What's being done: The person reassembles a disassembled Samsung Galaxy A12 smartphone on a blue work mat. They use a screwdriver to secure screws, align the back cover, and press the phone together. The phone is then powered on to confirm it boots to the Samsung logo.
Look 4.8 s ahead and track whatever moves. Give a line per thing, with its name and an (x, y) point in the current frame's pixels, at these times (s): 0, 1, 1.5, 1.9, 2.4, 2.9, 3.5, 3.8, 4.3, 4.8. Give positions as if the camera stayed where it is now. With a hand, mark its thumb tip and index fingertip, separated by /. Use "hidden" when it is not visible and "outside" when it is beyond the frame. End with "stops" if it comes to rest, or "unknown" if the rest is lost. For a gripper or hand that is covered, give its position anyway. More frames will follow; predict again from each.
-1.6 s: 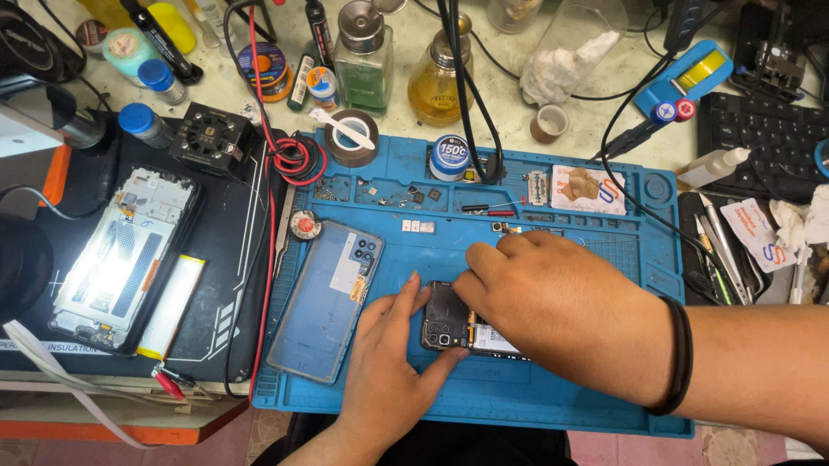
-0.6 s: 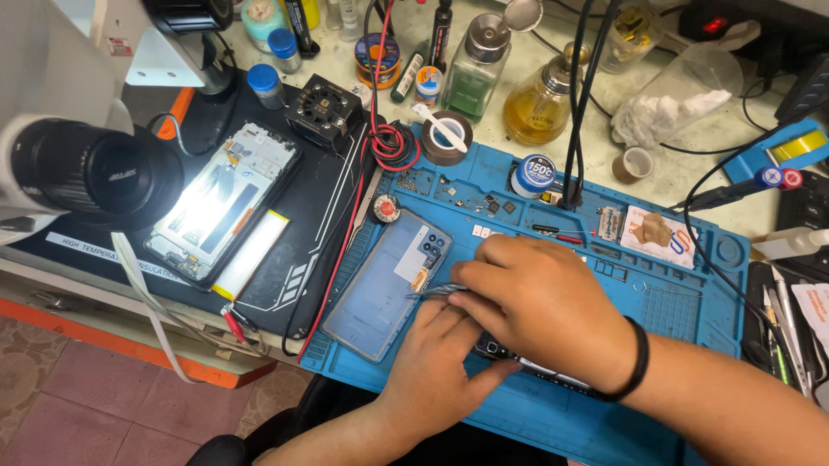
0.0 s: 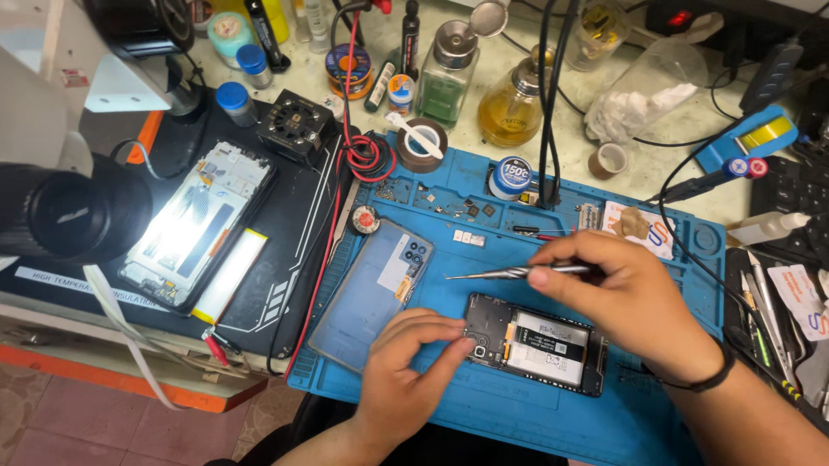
silver precision screwdriver: (525, 272) (535, 333) (539, 349) (529, 343) (534, 342) (538, 337) (551, 337) (577, 360) hidden hidden
left hand: (468, 346)/(458, 332) (461, 353)/(430, 303) (472, 367)/(446, 320) (463, 360)/(429, 306) (470, 359)/(437, 303) (478, 352)/(444, 300) (511, 385)/(464, 297) (487, 371)/(457, 282) (484, 367)/(448, 275) (479, 365)/(453, 276)
right hand: (537, 282)/(538, 269) (546, 341)/(540, 329) (545, 349)/(548, 345) (545, 345)/(543, 345) (548, 340)/(543, 341) (556, 335)/(547, 336) (571, 343)/(568, 326) (591, 385)/(598, 365) (556, 390)/(555, 383) (545, 390)/(529, 370)

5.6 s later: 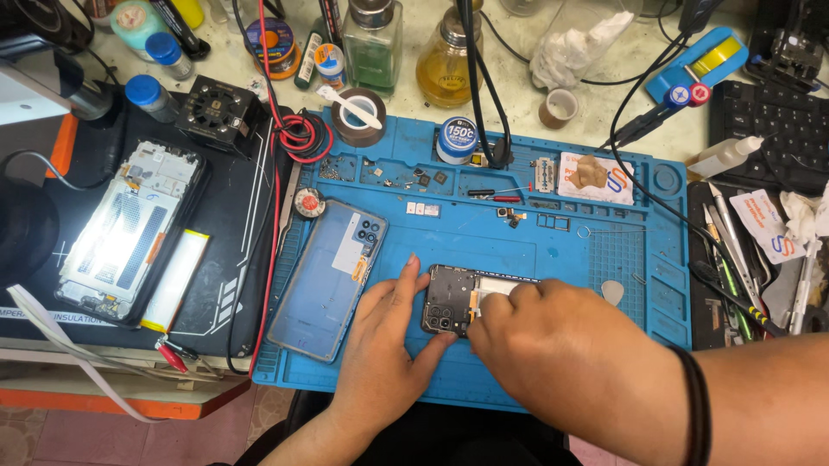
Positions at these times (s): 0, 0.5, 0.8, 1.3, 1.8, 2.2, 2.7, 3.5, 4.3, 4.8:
silver precision screwdriver: hidden hidden hidden (392, 289) (427, 263) (488, 290) (491, 301) (491, 314) (504, 262) hidden
left hand: (449, 341)/(410, 256) (449, 340)/(412, 258) (449, 340)/(414, 258) (443, 341)/(427, 299) (442, 339)/(423, 298) (412, 321)/(373, 274) (416, 328)/(364, 275) (421, 340)/(387, 292) (482, 368)/(447, 300) (482, 365)/(447, 303)
right hand: (506, 347)/(511, 340) (499, 347)/(508, 345) (510, 366)/(510, 359) (412, 308)/(410, 283) (442, 280)/(438, 254) (501, 305)/(500, 281) (503, 315)/(500, 294) (503, 312)/(499, 308) (520, 279)/(526, 258) (477, 280)/(469, 263)

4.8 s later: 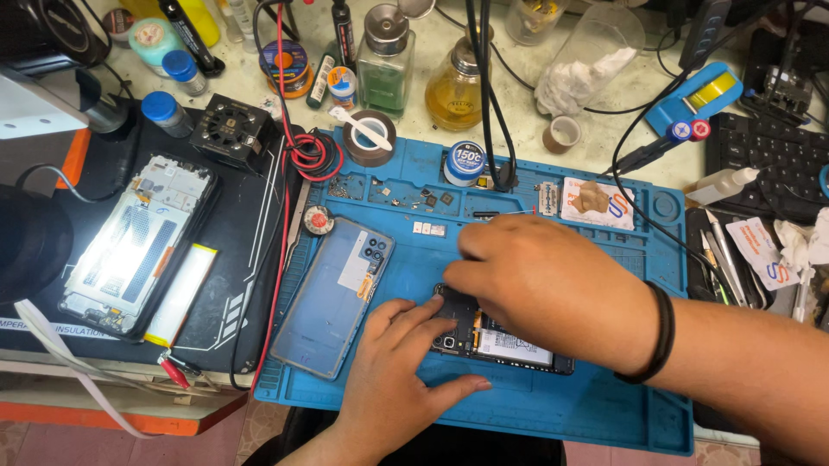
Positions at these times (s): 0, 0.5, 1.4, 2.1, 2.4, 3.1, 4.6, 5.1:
opened smartphone with exposed battery: (503, 330) (503, 330) (500, 335) (486, 344) (487, 340) (501, 327) (501, 327) (494, 323)
silver precision screwdriver: hidden hidden hidden (335, 313) (359, 292) (502, 315) (498, 326) hidden
left hand: (483, 388)/(448, 324) (482, 381)/(447, 323) (476, 378)/(447, 323) (467, 384)/(437, 316) (459, 371)/(433, 322) (439, 359)/(398, 306) (440, 356)/(408, 315) (456, 359)/(407, 274)
right hand: (480, 303)/(472, 287) (448, 300)/(432, 268) (455, 295)/(449, 279) (344, 329)/(349, 301) (379, 306)/(383, 279) (517, 323)/(516, 310) (512, 327)/(518, 319) (489, 353)/(495, 333)

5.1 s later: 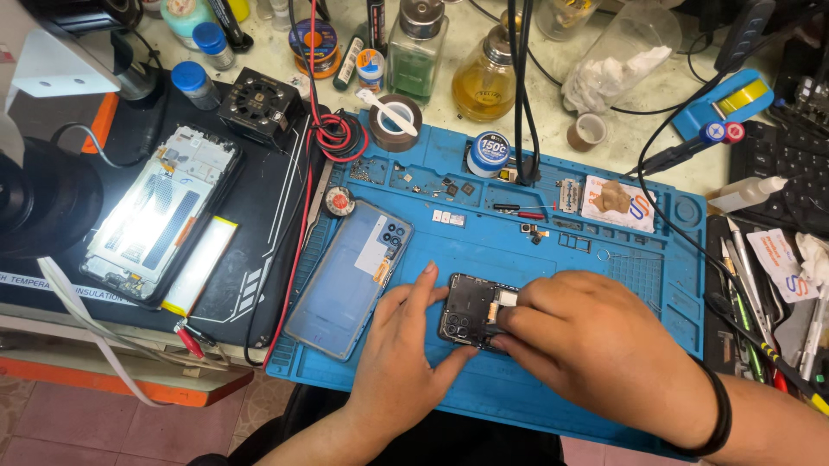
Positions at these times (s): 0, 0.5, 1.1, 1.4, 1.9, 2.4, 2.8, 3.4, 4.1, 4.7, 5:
opened smartphone with exposed battery: (512, 321) (509, 320) (511, 321) (509, 322) (513, 322) (521, 323) (507, 321) (545, 333) (537, 346) (537, 338) (534, 338)
blue phone back cover: (348, 280) (348, 280) (348, 280) (348, 280) (348, 280) (348, 280) (348, 280) (348, 280) (373, 288) (386, 302) (418, 316)
silver precision screwdriver: hidden hidden hidden hidden hidden (586, 330) (734, 362) (714, 366) stops
left hand: (471, 354)/(428, 266) (454, 344)/(427, 264) (462, 346)/(430, 267) (467, 349)/(438, 273) (459, 353)/(442, 279) (471, 353)/(448, 283) (451, 347)/(425, 290) (351, 316)/(314, 261) (400, 355)/(343, 242) (418, 347)/(345, 243) (427, 346)/(409, 296)
right hand: (509, 350)/(517, 330) (481, 359)/(461, 345) (480, 352)/(456, 329) (476, 345)/(463, 319) (470, 350)/(458, 327) (613, 357)/(613, 329) (752, 381)/(759, 365) (592, 391)/(624, 328) (526, 403)/(587, 337) (507, 394)/(574, 348) (504, 400)/(565, 343)

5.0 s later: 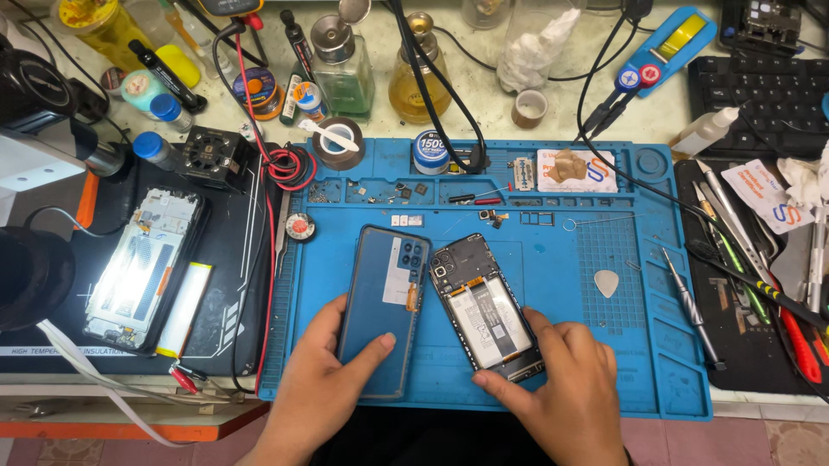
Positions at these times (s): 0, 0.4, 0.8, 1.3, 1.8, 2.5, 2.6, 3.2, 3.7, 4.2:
blue phone back cover: (383, 312) (435, 327) (443, 336) (450, 337) (466, 335) (489, 334) (490, 333) (464, 330) (461, 333) (457, 335)
left hand: (389, 337)/(372, 295) (438, 361)/(420, 304) (435, 381)/(448, 323) (440, 378)/(459, 316) (478, 386)/(474, 303) (513, 408)/(478, 313) (513, 409)/(478, 312) (481, 403)/(451, 305) (475, 410)/(451, 307) (468, 406)/(446, 310)
right hand: (479, 377)/(530, 311) (469, 373)/(480, 322) (467, 371)/(473, 320) (515, 297)/(500, 254) (489, 295)/(485, 249) (502, 295)/(496, 241) (505, 295)/(498, 240) (496, 288)/(493, 257) (473, 320)/(470, 288) (477, 320)/(484, 312)

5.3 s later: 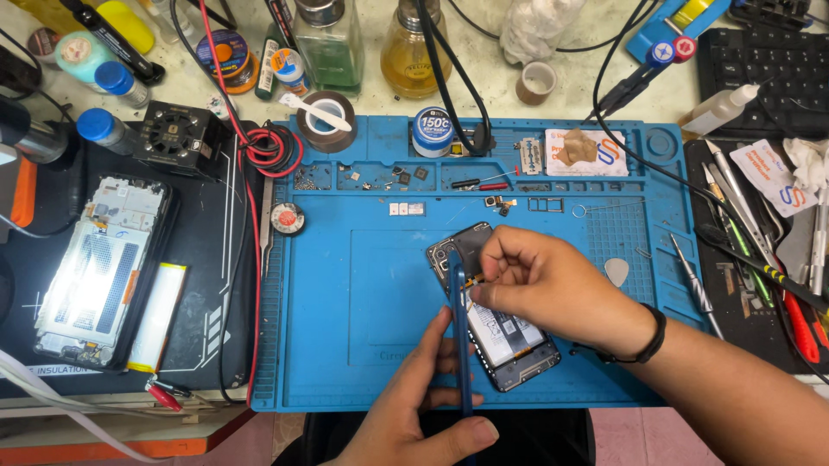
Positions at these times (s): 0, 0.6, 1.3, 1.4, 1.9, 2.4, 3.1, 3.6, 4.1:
blue phone back cover: (461, 347) (453, 346) (451, 343) (451, 343) (450, 342) (448, 340) (446, 339) (445, 340) (439, 334)
left hand: (485, 421)/(443, 317) (478, 406)/(437, 310) (473, 399)/(439, 307) (471, 398)/(438, 308) (470, 396)/(437, 308) (468, 395)/(438, 309) (466, 394)/(434, 309) (466, 393)/(435, 308) (462, 386)/(431, 304)
right hand: (474, 295)/(488, 281) (459, 306)/(457, 255) (465, 305)/(468, 294) (467, 307)/(470, 296) (457, 298)/(466, 280) (456, 301)/(466, 289) (465, 299)/(458, 280) (477, 306)/(457, 286) (486, 302)/(456, 283)

